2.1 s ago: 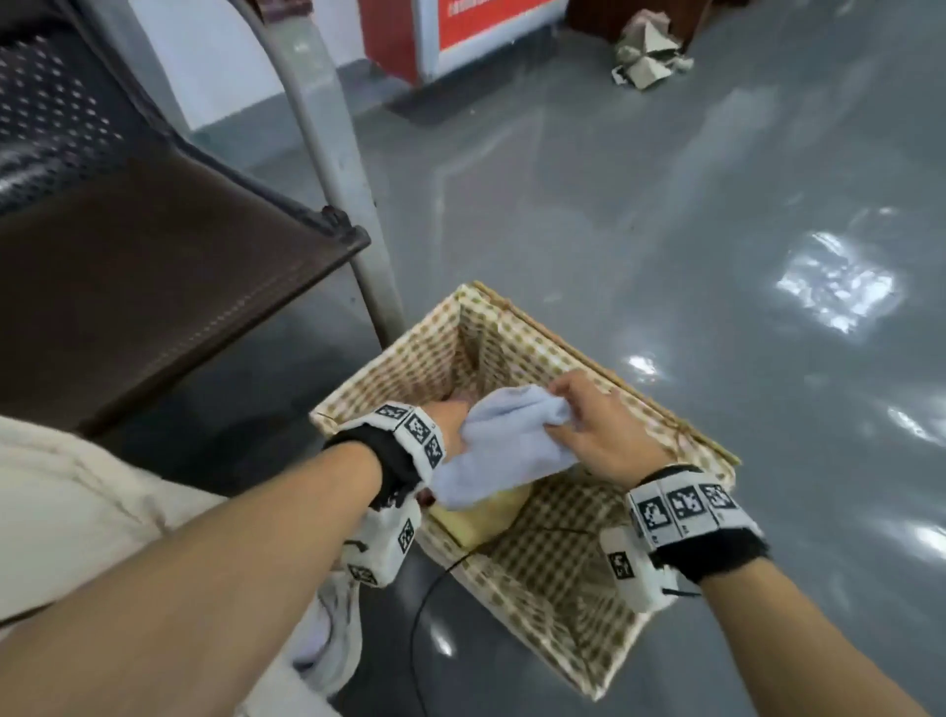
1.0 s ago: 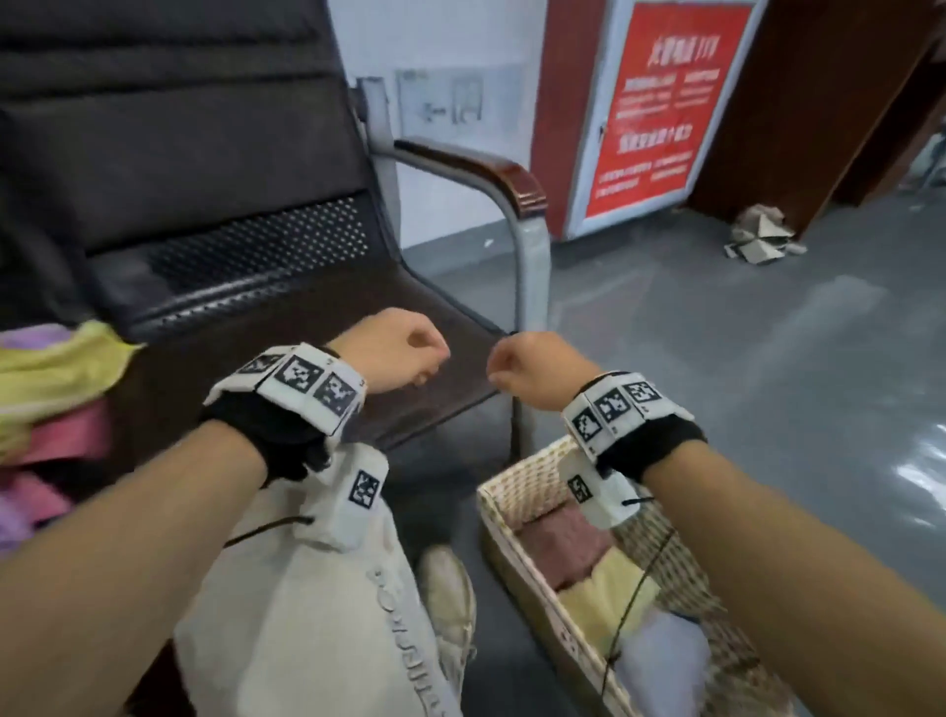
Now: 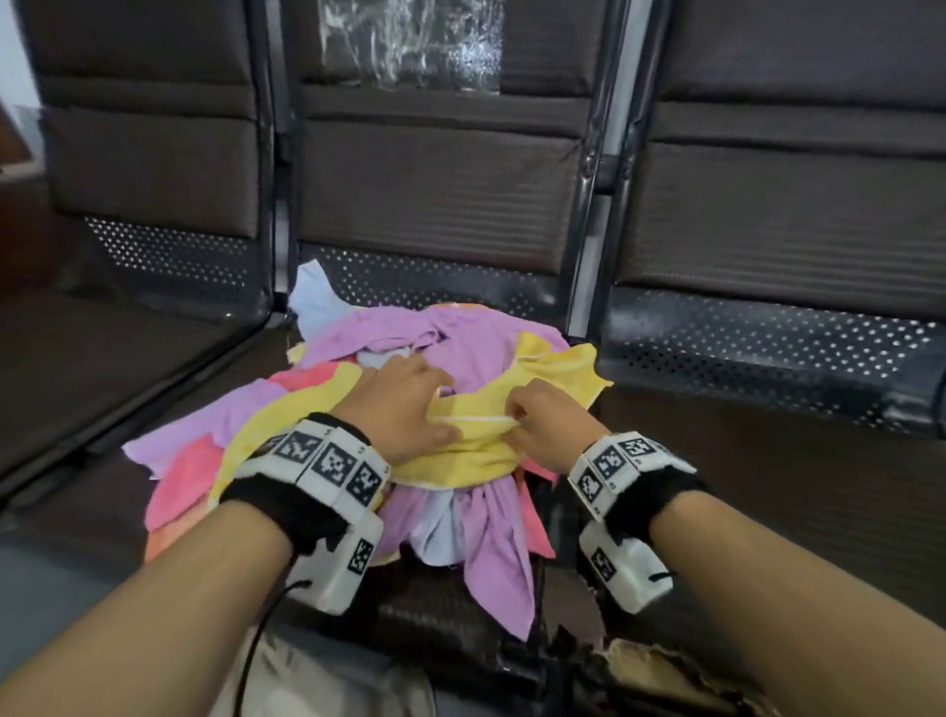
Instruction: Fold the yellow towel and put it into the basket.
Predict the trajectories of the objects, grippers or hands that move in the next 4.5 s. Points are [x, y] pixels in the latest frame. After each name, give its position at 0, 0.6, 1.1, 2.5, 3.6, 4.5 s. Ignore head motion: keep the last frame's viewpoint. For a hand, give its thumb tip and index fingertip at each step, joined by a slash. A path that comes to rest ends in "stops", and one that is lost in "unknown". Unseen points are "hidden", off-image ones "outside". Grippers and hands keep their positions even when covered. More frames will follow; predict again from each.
yellow towel with white trim: [466, 436] [733, 510] [763, 561] [754, 568] [749, 566] [790, 590]
left hand: [457, 425]/[455, 378] [615, 427]/[610, 432] [705, 470]/[692, 468] [679, 344]/[691, 358] [703, 436]/[668, 428] [743, 394]/[754, 406]
right hand: [509, 434]/[510, 425] [907, 329]/[885, 348] [846, 415]/[833, 391] [847, 386]/[816, 374] [757, 389]/[794, 409] [768, 395]/[765, 407]

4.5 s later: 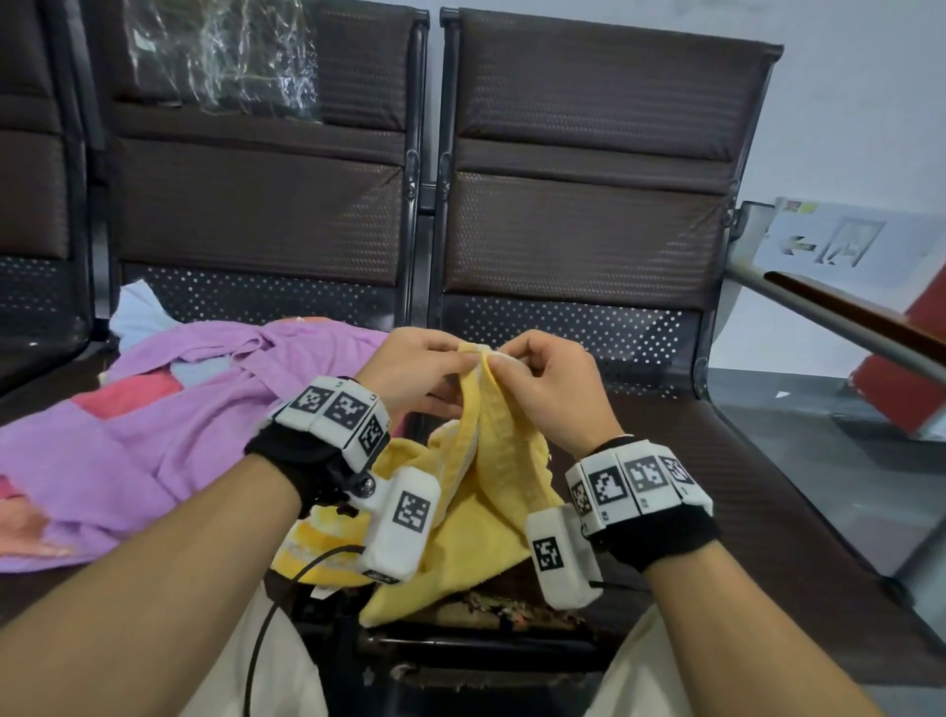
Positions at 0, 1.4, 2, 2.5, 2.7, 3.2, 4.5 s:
yellow towel with white trim: [473, 488] [429, 453] [418, 490] [394, 502] [406, 483] [460, 461] [485, 450]
left hand: [479, 356]/[485, 365] [344, 309]/[369, 309] [312, 337]/[322, 349] [291, 324]/[291, 337] [293, 324]/[289, 339] [320, 303]/[311, 314] [386, 289]/[390, 305]
right hand: [491, 354]/[492, 364] [496, 430]/[542, 438] [575, 506]/[582, 502] [530, 500]/[529, 503] [567, 482]/[579, 480] [637, 329]/[651, 340] [612, 338]/[601, 331]

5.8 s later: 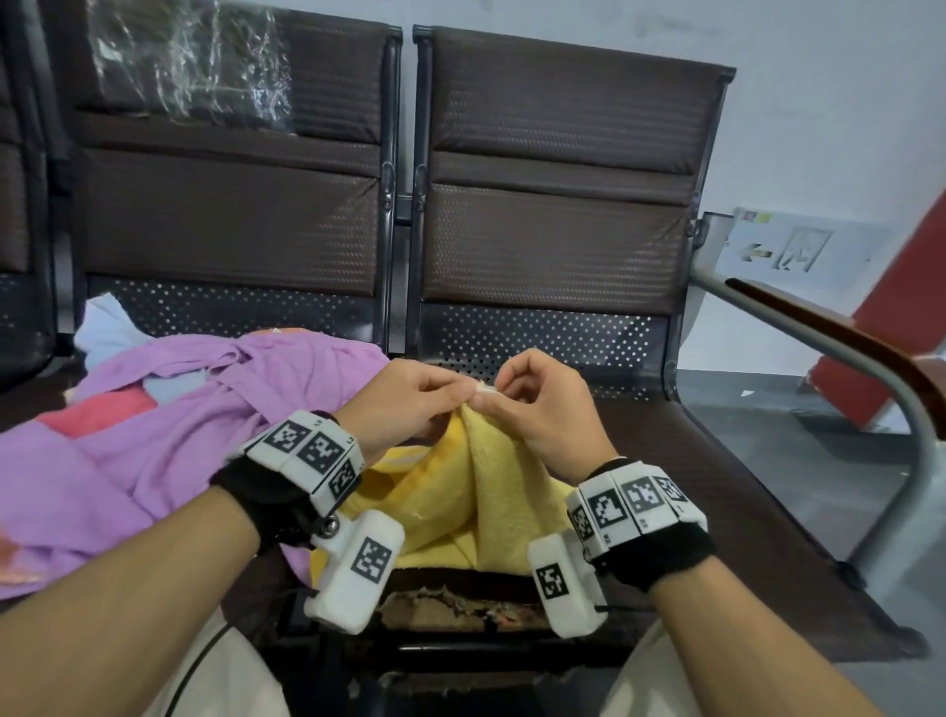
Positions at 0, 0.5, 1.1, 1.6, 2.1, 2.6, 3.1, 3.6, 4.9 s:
yellow towel with white trim: [473, 495] [452, 488] [442, 517] [496, 436] [502, 285] [550, 563] [524, 558] [510, 529] [469, 535]
left hand: [474, 382]/[489, 394] [408, 371]/[412, 402] [453, 445]/[423, 415] [422, 230]/[428, 218] [442, 118]/[443, 143] [470, 468]/[482, 475] [471, 458]/[471, 458] [458, 481]/[459, 439] [438, 511]/[435, 523]
right hand: [468, 399]/[495, 388] [492, 427]/[498, 440] [521, 438]/[521, 436] [594, 244]/[589, 239] [605, 139]/[598, 147] [631, 475]/[628, 479] [581, 553]/[587, 545] [559, 510]/[587, 502] [532, 508]/[548, 513]

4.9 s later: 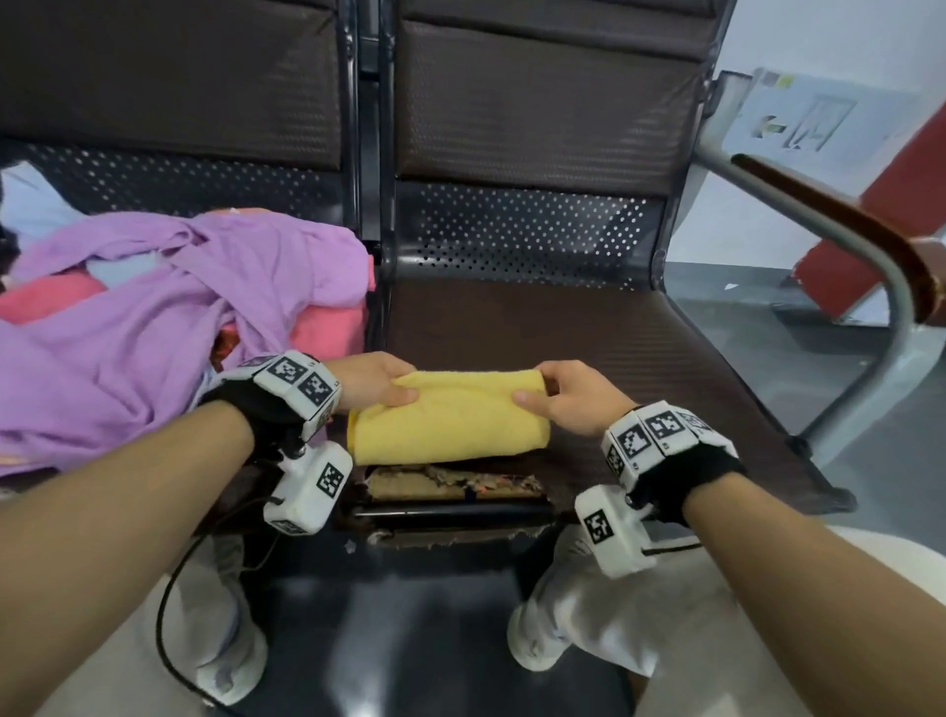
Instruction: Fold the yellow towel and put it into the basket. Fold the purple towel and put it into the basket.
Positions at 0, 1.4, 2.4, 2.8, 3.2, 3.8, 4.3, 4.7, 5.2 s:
yellow towel with white trim: [449, 417] [919, 358] [760, 694] outside outside hidden hidden hidden hidden
purple towel: [244, 273] [244, 273] [244, 273] [244, 273] [244, 273] [244, 273] [249, 299] [407, 285] [461, 336]
left hand: [419, 395]/[417, 406] [879, 268]/[836, 280] [761, 662]/[761, 657] [833, 611]/[843, 629] [748, 309]/[779, 324] [166, 281]/[194, 281] [218, 286]/[225, 245] [286, 271]/[275, 276] [430, 246]/[439, 255]
right hand: [512, 391]/[527, 396] outside [807, 681]/[818, 680] [836, 646]/[817, 626] [766, 322]/[745, 312] [292, 305]/[301, 300] [256, 298]/[257, 298] [488, 131]/[469, 147] [516, 219]/[496, 226]

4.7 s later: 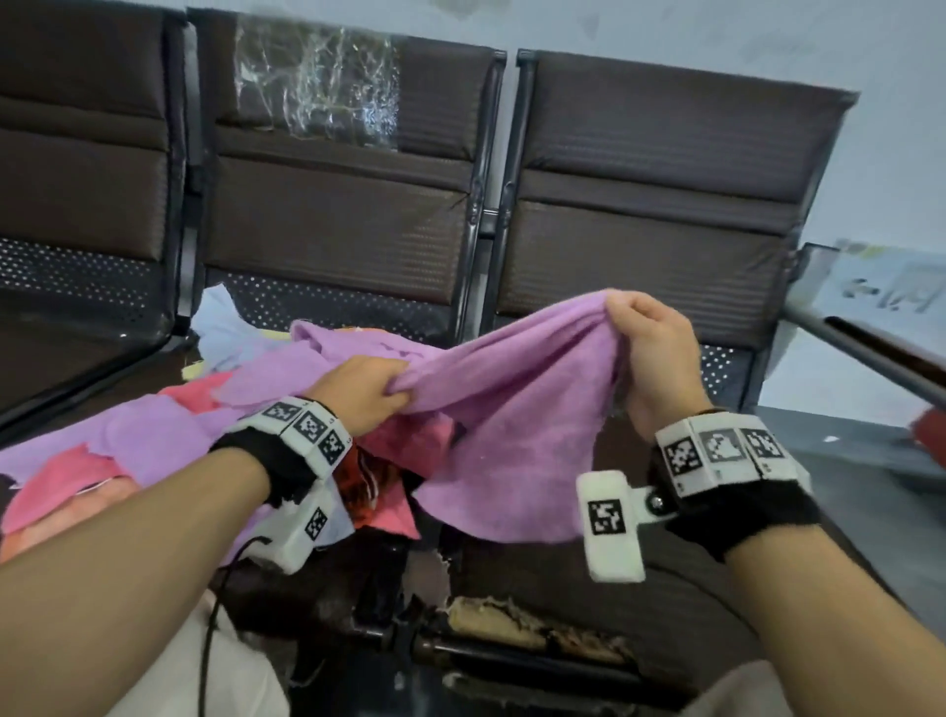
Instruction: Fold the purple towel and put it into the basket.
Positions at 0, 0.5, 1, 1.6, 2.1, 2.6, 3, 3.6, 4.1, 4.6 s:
purple towel: [517, 421] [559, 473] [531, 521] [540, 514] [524, 490] [536, 450] [528, 476] [535, 478] [537, 497] [556, 528]
left hand: [410, 395]/[400, 398] [541, 390]/[550, 399] [533, 496]/[525, 439] [540, 469]/[532, 473] [541, 419]/[543, 426] [489, 410]/[470, 431] [491, 380]/[498, 374] [505, 409]/[484, 424] [509, 404]/[520, 414] [548, 410]/[565, 440]
right hand: [603, 305]/[591, 320] [620, 373]/[601, 377] [587, 546]/[628, 555] [604, 471]/[602, 469] [549, 449]/[546, 453] [617, 378]/[609, 381] [592, 348]/[585, 347] [589, 363]/[597, 374] [542, 449]/[548, 445] [536, 435]/[548, 433]

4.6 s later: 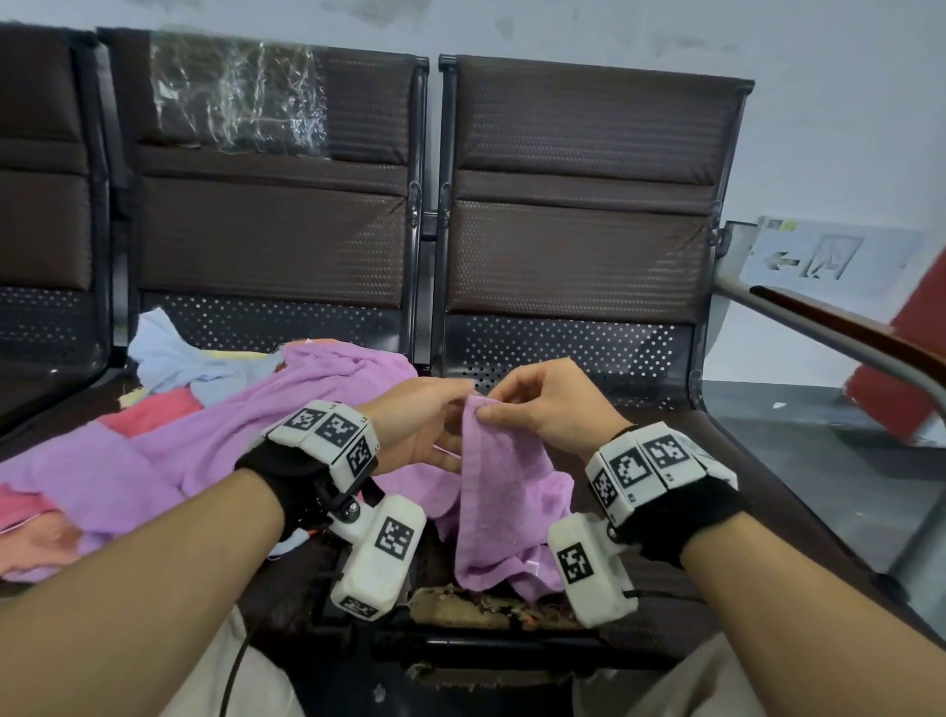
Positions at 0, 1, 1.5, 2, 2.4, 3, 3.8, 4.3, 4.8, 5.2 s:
purple towel: [503, 503] [437, 462] [422, 476] [433, 462] [462, 378] [471, 415] [470, 447] [472, 464] [473, 469] [479, 477]
left hand: [484, 389]/[503, 416] [333, 348]/[347, 350] [323, 356]/[343, 371] [284, 341]/[299, 348] [261, 203]/[283, 205] [316, 272]/[330, 280] [439, 367]/[438, 373] [460, 383]/[471, 384] [446, 393]/[462, 403] [429, 399]/[432, 417]
right hand: [474, 414]/[487, 412] [540, 484]/[568, 486] [574, 437]/[564, 429] [589, 412]/[599, 419] [636, 299]/[643, 302] [637, 295]/[639, 310] [507, 370]/[499, 366] [460, 387]/[475, 386] [461, 406]/[485, 414] [522, 445]/[512, 431]

